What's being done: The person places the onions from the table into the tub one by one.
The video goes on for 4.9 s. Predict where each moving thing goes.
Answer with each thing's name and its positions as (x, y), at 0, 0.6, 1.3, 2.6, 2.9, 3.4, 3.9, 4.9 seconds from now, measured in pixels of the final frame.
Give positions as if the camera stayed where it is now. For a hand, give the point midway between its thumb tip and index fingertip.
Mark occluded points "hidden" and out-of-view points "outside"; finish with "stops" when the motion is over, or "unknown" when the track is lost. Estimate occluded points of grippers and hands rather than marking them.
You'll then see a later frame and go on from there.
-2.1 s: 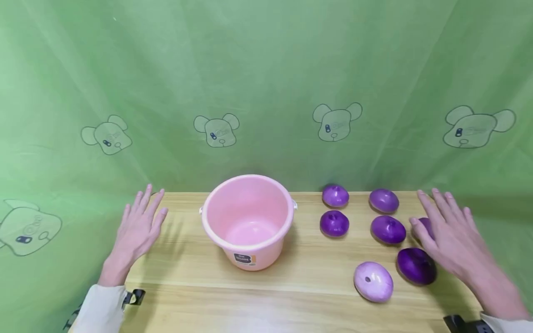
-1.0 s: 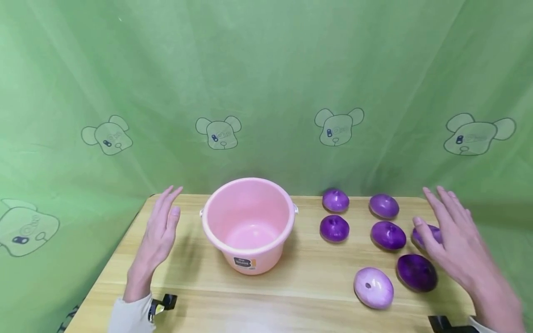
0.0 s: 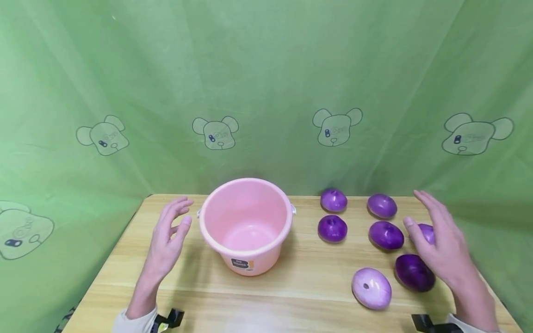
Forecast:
left hand: (206, 208) (215, 214) (222, 220) (226, 226) (226, 228) (224, 227) (223, 221) (223, 220)

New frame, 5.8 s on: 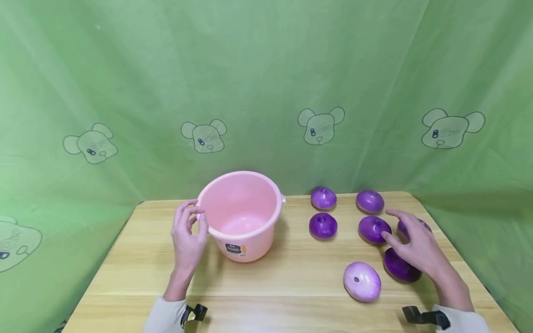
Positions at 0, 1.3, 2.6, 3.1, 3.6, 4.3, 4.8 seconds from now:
purple onion: (375, 229) (375, 229) (372, 229) (372, 230) (371, 231) (373, 227) (379, 219)
right hand: (395, 221) (381, 223) (374, 227) (374, 228) (373, 227) (376, 223) (382, 216)

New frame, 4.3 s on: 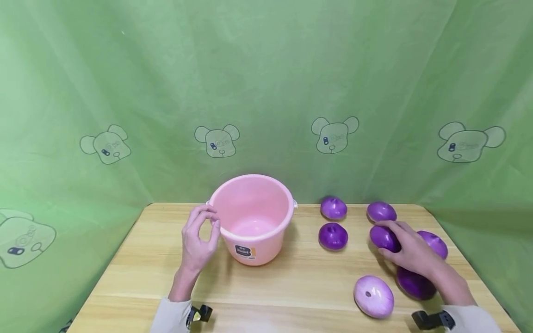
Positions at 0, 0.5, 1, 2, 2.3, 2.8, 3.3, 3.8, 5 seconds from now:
purple onion: (386, 239) (392, 231) (396, 226) (396, 220) (394, 220) (393, 221) (389, 219) (387, 216) (383, 217)
left hand: (232, 220) (232, 220) (235, 222) (240, 230) stops
right hand: (388, 235) (395, 228) (400, 224) (401, 218) (400, 218) (398, 218) (396, 216) (394, 215) (389, 215)

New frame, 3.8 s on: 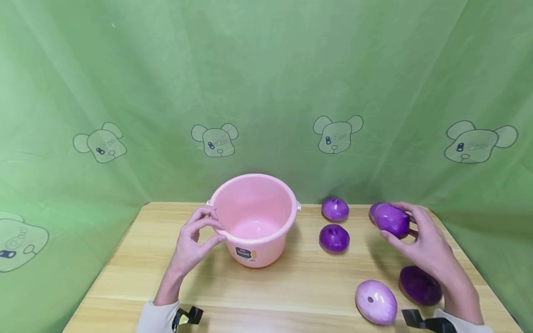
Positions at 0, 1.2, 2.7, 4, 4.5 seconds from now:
purple onion: (391, 219) (388, 220) (377, 221) (354, 216) (350, 214)
right hand: (398, 218) (394, 218) (383, 219) (362, 215) (356, 213)

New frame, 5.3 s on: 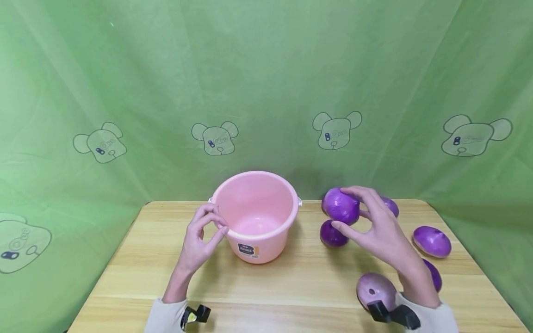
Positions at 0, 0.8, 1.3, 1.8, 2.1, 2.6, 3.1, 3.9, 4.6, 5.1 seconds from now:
purple onion: (341, 206) (328, 205) (319, 203) (312, 204) (308, 205) (298, 205) (288, 203) (277, 201) (266, 201) (258, 202)
right hand: (349, 206) (337, 205) (329, 204) (321, 205) (317, 206) (307, 207) (298, 205) (284, 201) (274, 203) (266, 203)

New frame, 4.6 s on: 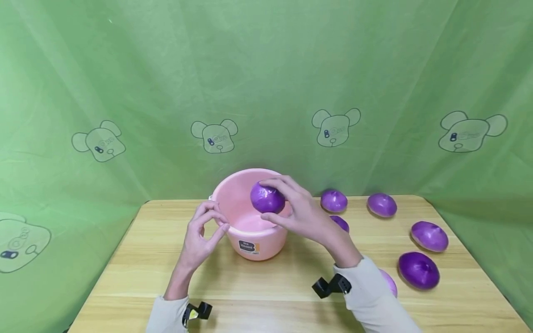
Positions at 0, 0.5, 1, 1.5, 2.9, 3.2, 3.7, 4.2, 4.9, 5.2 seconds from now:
purple onion: (268, 197) (260, 198) (253, 201) (251, 204) (253, 218) (265, 220) stops
right hand: (274, 200) (266, 200) (260, 202) (260, 205) (260, 214) (260, 211) (264, 209) (273, 210) (289, 217) (295, 220)

